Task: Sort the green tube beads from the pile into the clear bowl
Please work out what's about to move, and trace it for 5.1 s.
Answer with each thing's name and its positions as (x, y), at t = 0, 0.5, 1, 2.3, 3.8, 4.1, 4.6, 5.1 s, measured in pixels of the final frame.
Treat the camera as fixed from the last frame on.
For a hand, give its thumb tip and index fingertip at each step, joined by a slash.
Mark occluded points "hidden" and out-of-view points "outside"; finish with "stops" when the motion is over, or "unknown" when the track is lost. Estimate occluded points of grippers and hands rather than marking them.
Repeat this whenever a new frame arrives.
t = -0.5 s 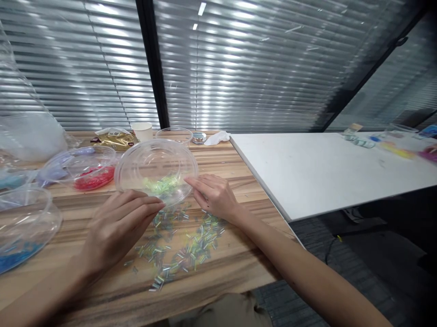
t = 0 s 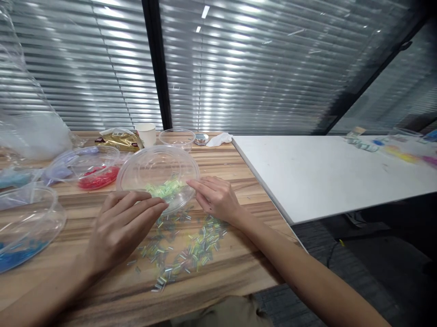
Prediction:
clear plastic bowl with green beads: (159, 178) (168, 172) (171, 169) (171, 171) stops
right hand: (198, 191)/(184, 184) (201, 186)/(189, 180) stops

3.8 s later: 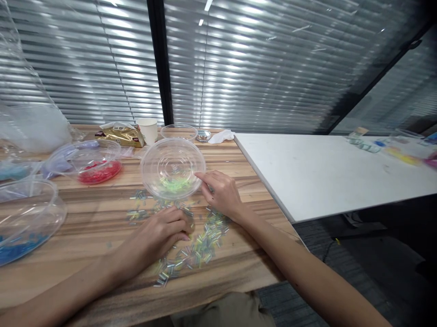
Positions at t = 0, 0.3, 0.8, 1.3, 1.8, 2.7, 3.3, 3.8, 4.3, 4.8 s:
left hand: (187, 229)/(190, 240) (184, 230)/(191, 240) (179, 230)/(187, 243) (178, 231)/(187, 245) (177, 228)/(185, 243) (169, 213)/(180, 210) (175, 215)/(182, 216) (177, 217)/(183, 218) (178, 218)/(182, 222) (181, 223)/(184, 228)
right hand: (204, 183)/(193, 176) (203, 183)/(192, 177) (203, 183)/(193, 177) (202, 184)/(192, 177) (201, 185)/(192, 178) (200, 186)/(189, 179) (196, 191)/(187, 183) stops

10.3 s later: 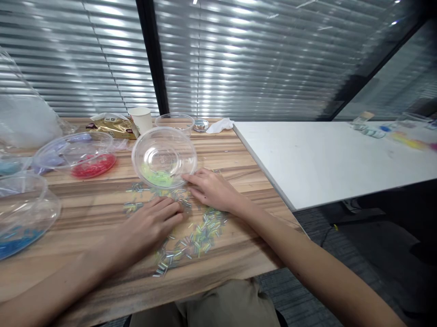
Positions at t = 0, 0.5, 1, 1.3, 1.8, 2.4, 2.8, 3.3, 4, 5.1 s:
clear plastic bowl with green beads: (164, 158) (164, 158) (164, 158) (164, 158) (164, 158) (164, 158) (165, 157) (164, 158) (159, 165) (158, 165)
left hand: (175, 220)/(185, 223) (176, 221)/(185, 225) (173, 224)/(190, 221) (173, 224)/(190, 222) (174, 225)/(190, 222) (170, 227)/(190, 223) (171, 229)/(191, 222) (173, 226)/(192, 222) (175, 224)/(189, 220) (185, 240)/(193, 226)

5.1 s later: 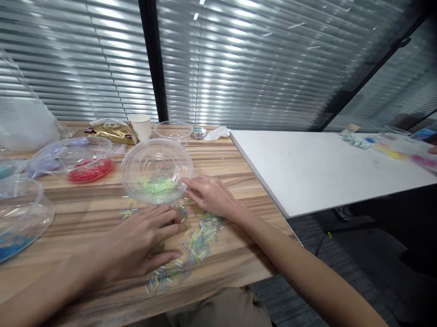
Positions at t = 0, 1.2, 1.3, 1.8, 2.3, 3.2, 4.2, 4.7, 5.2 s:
clear plastic bowl with green beads: (157, 171) (158, 170) (160, 170) (164, 165) stops
left hand: (182, 247)/(190, 233) (182, 246)/(193, 240) (181, 245)/(193, 239) (173, 242)/(188, 239) (178, 240)/(189, 239) (176, 241)/(189, 238) (175, 240)/(190, 237) (177, 241)/(190, 240) (184, 250)/(190, 237)

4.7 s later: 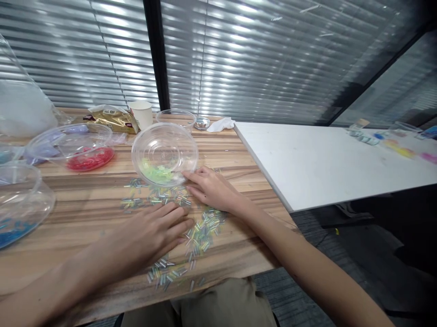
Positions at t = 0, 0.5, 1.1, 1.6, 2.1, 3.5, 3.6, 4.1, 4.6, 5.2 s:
clear plastic bowl with green beads: (165, 155) (162, 156) (159, 158) (160, 158) (160, 158) (170, 142) (172, 143) (165, 145) (165, 156) (177, 141)
pile of mixed tube beads: (192, 236) (192, 236) (192, 236) (192, 236) hidden (180, 233) stops
left hand: (179, 232)/(192, 231) (188, 241)/(192, 228) (184, 236)/(192, 238) (179, 224)/(185, 231) unknown
right hand: (189, 187)/(179, 175) (189, 186)/(180, 173) (189, 183)/(182, 170) (190, 181)/(183, 168) (190, 181)/(183, 167) (198, 172)/(190, 159) (198, 172)/(191, 158) (197, 174)/(188, 159) (195, 178)/(182, 162) (200, 170)/(191, 153)

